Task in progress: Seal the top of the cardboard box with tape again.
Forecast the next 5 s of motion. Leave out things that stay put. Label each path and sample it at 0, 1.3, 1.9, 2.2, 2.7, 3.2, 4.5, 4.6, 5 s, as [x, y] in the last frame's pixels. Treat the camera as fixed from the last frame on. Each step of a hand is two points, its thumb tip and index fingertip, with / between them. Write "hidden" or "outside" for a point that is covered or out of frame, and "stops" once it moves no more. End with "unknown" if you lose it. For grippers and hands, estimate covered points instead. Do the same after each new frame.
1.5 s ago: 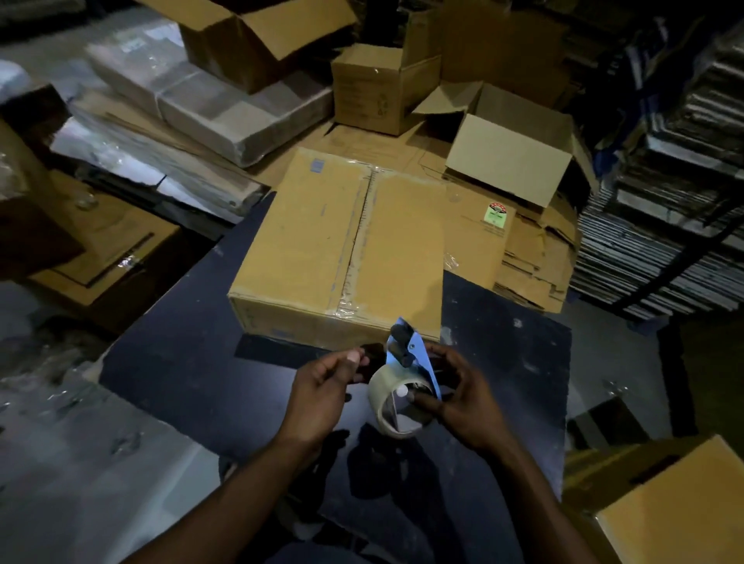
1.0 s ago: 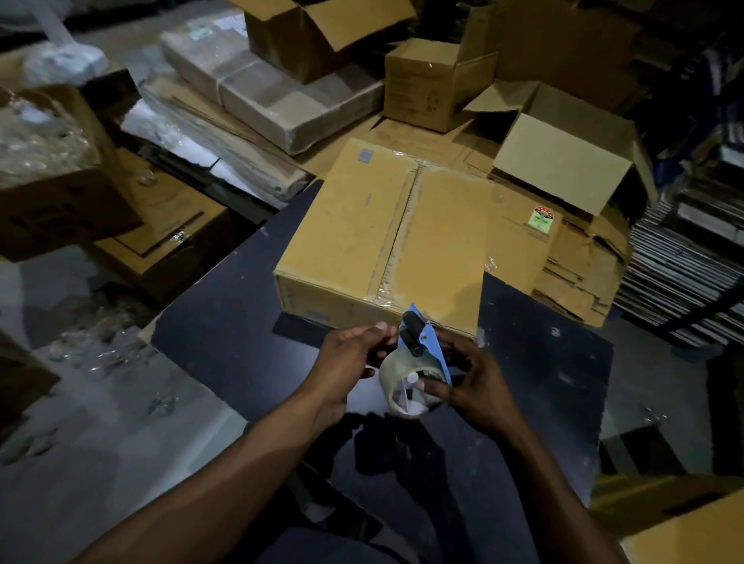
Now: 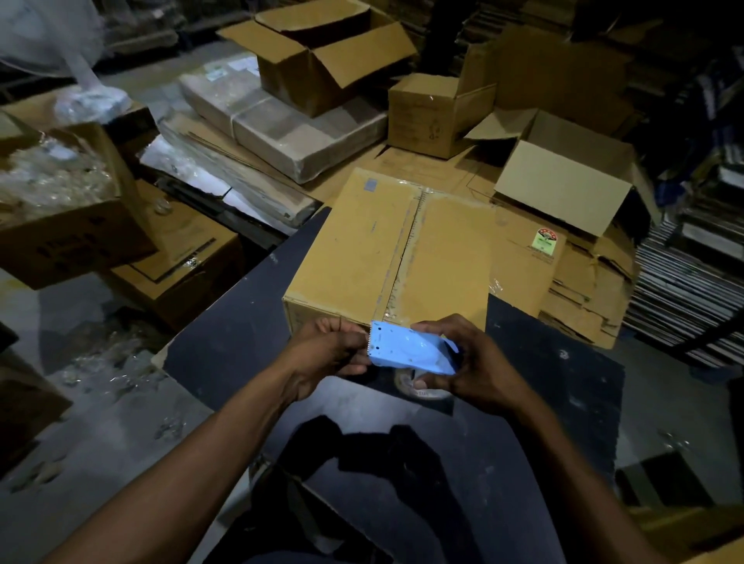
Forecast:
blue tape dispenser with tape roll: [414, 358] [341, 298] [334, 302] [328, 300] [331, 301] [329, 303] [347, 311] [340, 312] [385, 333]
left hand: [363, 337]/[364, 338] [283, 293]/[273, 295] [283, 300]/[278, 301] [291, 307]/[291, 310] [286, 319]/[269, 324] [292, 358]/[285, 304] [307, 312]/[324, 292] [300, 307]/[318, 288] [291, 311]/[317, 290]
right hand: [417, 376]/[417, 323] [343, 315]/[333, 283] [337, 306]/[325, 283] [327, 295]/[319, 284] [319, 294]/[335, 294] [321, 293]/[342, 299] [361, 318]/[341, 298] [348, 314]/[339, 295] [386, 320]/[418, 326]

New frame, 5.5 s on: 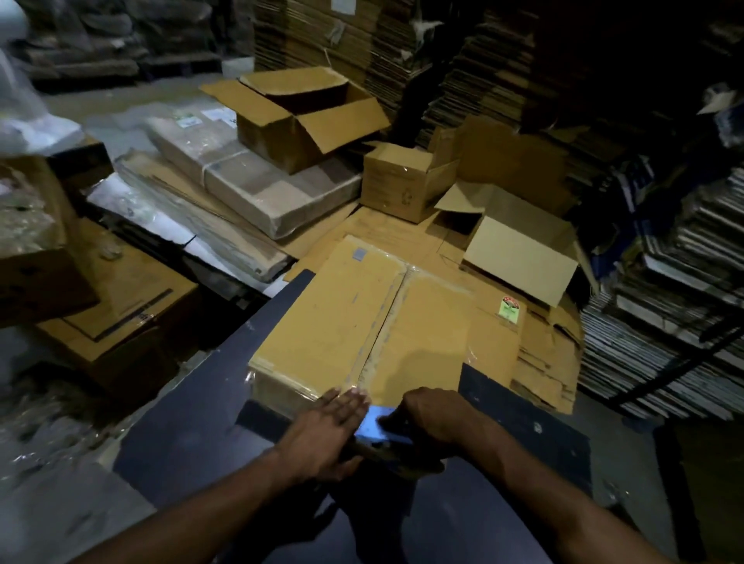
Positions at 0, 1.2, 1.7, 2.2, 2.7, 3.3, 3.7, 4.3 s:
blue tape dispenser with tape roll: [389, 430] [470, 472] [468, 476] [520, 493] [481, 491] [481, 526] [488, 533] [505, 509]
left hand: [361, 448]/[364, 392] [354, 421]/[364, 394] [422, 487]/[427, 427] [414, 492]/[424, 425] [418, 495]/[424, 430] [436, 457]/[423, 439] [416, 490]/[432, 439] [418, 493]/[433, 440]
right hand: [386, 418]/[404, 420] [460, 455]/[479, 459] [507, 497]/[461, 455] [562, 515]/[518, 487] [506, 508]/[470, 464] [480, 507]/[491, 501] [490, 529]/[483, 514] [424, 518]/[443, 456]

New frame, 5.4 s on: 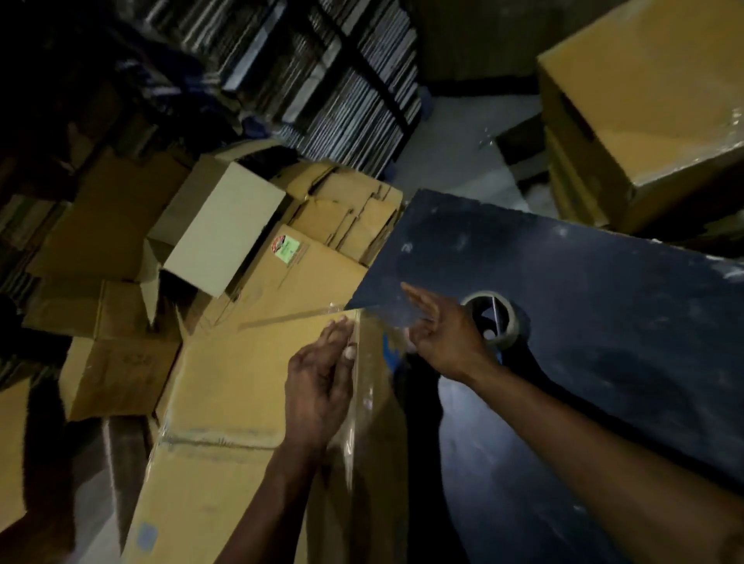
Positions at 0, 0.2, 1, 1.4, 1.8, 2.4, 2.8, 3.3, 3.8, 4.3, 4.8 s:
taped cardboard box with small blue label: [267, 442] [274, 419] [275, 412] [275, 412] [275, 412] [275, 412] [275, 412] [271, 411] [273, 431] [268, 457] [267, 489]
left hand: [350, 341]/[352, 314] [346, 321]/[344, 288] [345, 319]/[342, 285] [346, 318]/[344, 284] [343, 318]/[343, 284] [336, 319]/[340, 285] [337, 313]/[339, 281] [325, 290]/[324, 266] [321, 391]/[317, 361] outside/[345, 454] [410, 554]/[341, 447]
right hand: [408, 323]/[404, 278] [393, 304]/[390, 254] [391, 350]/[372, 314] [385, 348]/[363, 299] [344, 280]/[353, 292] [371, 283]/[364, 280] [353, 323]/[358, 280] [346, 332]/[346, 295] [348, 360]/[347, 315] [356, 420]/[341, 372] [364, 470]/[341, 411]

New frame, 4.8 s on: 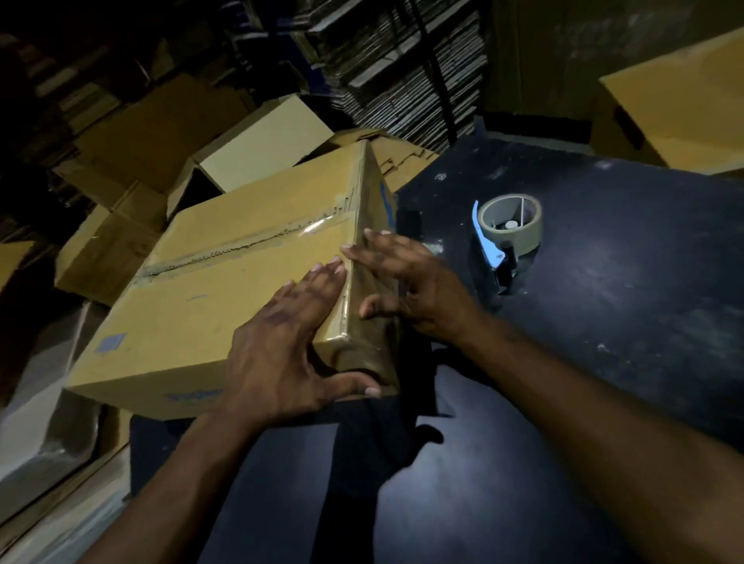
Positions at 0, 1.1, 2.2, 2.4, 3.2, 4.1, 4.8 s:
taped cardboard box with small blue label: [250, 273] [284, 262] [279, 270] [276, 273] [268, 280] [126, 450] [165, 293]
left hand: [384, 375]/[339, 257] [369, 335]/[343, 262] [358, 373]/[338, 275] [363, 339]/[334, 273] [360, 318]/[335, 282] outside [33, 320]/[5, 404]
right hand: [353, 305]/[347, 239] [388, 357]/[339, 250] [351, 310]/[336, 258] [349, 313]/[335, 258] [353, 309]/[338, 260] [321, 537]/[270, 455] [271, 223]/[290, 194]

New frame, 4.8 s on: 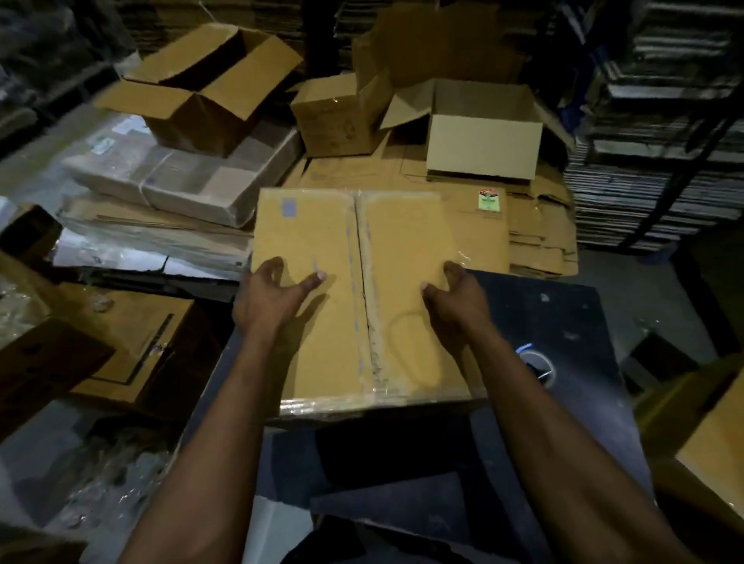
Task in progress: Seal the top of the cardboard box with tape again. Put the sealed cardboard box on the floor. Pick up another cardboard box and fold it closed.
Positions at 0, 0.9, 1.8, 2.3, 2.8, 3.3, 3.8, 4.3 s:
taped cardboard box with small blue label: [365, 297] outside outside outside outside outside outside hidden
left hand: [324, 264]/[283, 257] [667, 301]/[656, 292] outside outside outside outside [588, 295]/[589, 295] [463, 197]/[442, 182]
right hand: [423, 278]/[447, 260] outside outside outside outside outside [672, 303]/[659, 301] [497, 187]/[495, 179]

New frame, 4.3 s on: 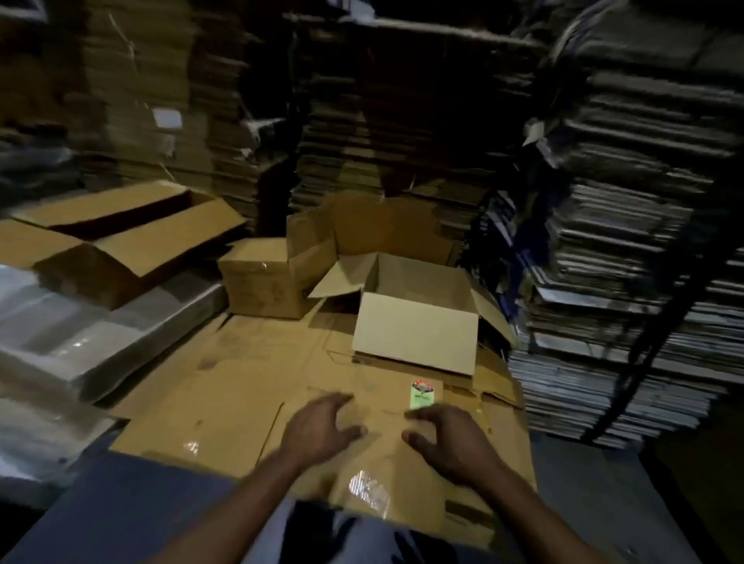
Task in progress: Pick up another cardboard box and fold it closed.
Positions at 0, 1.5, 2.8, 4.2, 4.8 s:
cardboard box with pale inner flaps: [416, 316] [392, 404] outside outside outside
left hand: [367, 423]/[349, 389] [306, 487]/[303, 454] outside outside outside
right hand: [404, 427]/[405, 407] [355, 386]/[359, 376] outside outside outside

